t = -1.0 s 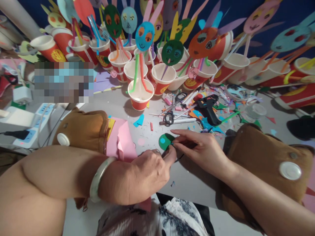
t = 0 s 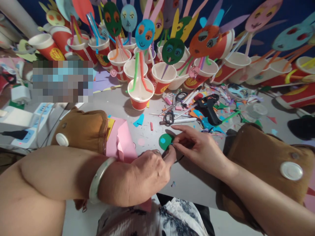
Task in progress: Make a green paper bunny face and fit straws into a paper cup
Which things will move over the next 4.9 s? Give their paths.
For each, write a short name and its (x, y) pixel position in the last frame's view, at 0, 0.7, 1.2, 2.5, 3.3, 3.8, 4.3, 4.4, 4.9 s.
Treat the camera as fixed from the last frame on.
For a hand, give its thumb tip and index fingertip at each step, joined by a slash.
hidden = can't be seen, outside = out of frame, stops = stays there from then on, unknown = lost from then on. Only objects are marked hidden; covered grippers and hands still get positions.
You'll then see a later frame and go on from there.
yellow glue bottle with white cap: hidden hidden hidden (193, 143) (185, 145) (185, 145) (185, 145) (185, 144) (194, 131)
left hand: (157, 168)/(167, 153) (158, 166)/(166, 153) (157, 165)/(166, 151) (142, 202)/(169, 156) (156, 179)/(165, 156) (153, 179)/(166, 154) (148, 195)/(167, 156) (146, 192)/(168, 156) (145, 190)/(165, 157)
right hand: (175, 142)/(170, 128) (175, 142)/(169, 129) (175, 141)/(170, 128) (198, 160)/(178, 146) (191, 160)/(173, 143) (191, 159)/(174, 143) (190, 148)/(192, 149) (190, 147)/(193, 149) (192, 134)/(196, 130)

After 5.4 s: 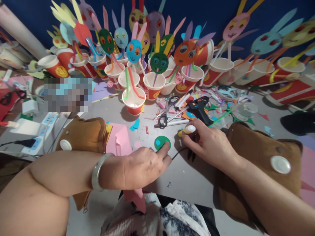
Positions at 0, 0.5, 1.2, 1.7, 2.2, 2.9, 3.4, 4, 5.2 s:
left hand: (144, 198)/(162, 160) (145, 198)/(161, 159) (155, 201)/(161, 156) (151, 194)/(162, 154) (153, 186)/(164, 153) (147, 201)/(161, 153) (152, 193)/(163, 155) (151, 188)/(164, 154) unknown
right hand: (185, 133)/(186, 128) (184, 134)/(190, 118) (182, 154)/(171, 145) (184, 157)/(167, 145) (184, 156)/(167, 145) (184, 155)/(169, 143) (183, 157)/(167, 144) (182, 157)/(170, 150) (184, 158)/(169, 144)

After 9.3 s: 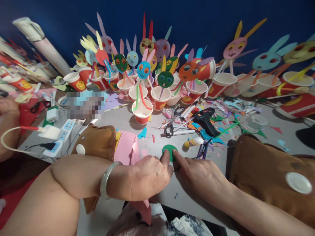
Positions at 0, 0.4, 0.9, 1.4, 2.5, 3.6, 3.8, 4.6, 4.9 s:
left hand: (160, 184)/(168, 163) (161, 182)/(168, 163) (160, 185)/(169, 163) (160, 181)/(169, 162) (160, 178)/(169, 161) (161, 179)/(170, 159) (162, 183)/(170, 163) (165, 178)/(169, 175) (165, 176)/(168, 176)
right hand: (190, 166)/(175, 151) (188, 167)/(174, 150) (188, 167)/(174, 150) (188, 165)/(175, 152) (188, 166)/(175, 153) (188, 166)/(176, 155) (185, 166)/(178, 162) (178, 164)/(175, 166) (178, 166)/(174, 167)

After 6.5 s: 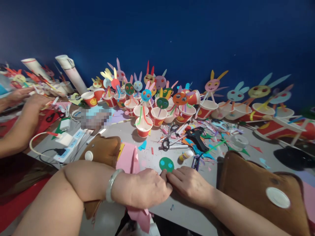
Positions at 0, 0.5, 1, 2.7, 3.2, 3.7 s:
left hand: (160, 190)/(162, 188) (159, 191)/(162, 188) (154, 203)/(166, 184) (147, 208)/(161, 187) (153, 197)/(160, 189) (148, 201)/(161, 189)
right hand: (171, 179)/(171, 183) (171, 179)/(171, 182) (182, 177)/(172, 170) unknown

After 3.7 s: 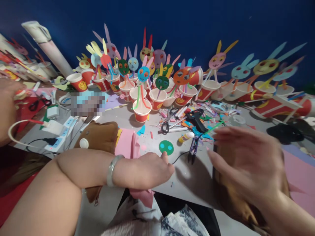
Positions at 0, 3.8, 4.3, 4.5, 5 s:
left hand: (149, 181)/(161, 169) (158, 171)/(164, 168) (156, 179)/(162, 169) (160, 174)/(163, 169) (159, 178)/(161, 169)
right hand: (205, 149)/(216, 128) (182, 158)/(174, 155) (179, 154)/(170, 151) (177, 154)/(169, 151) (176, 153)/(169, 150)

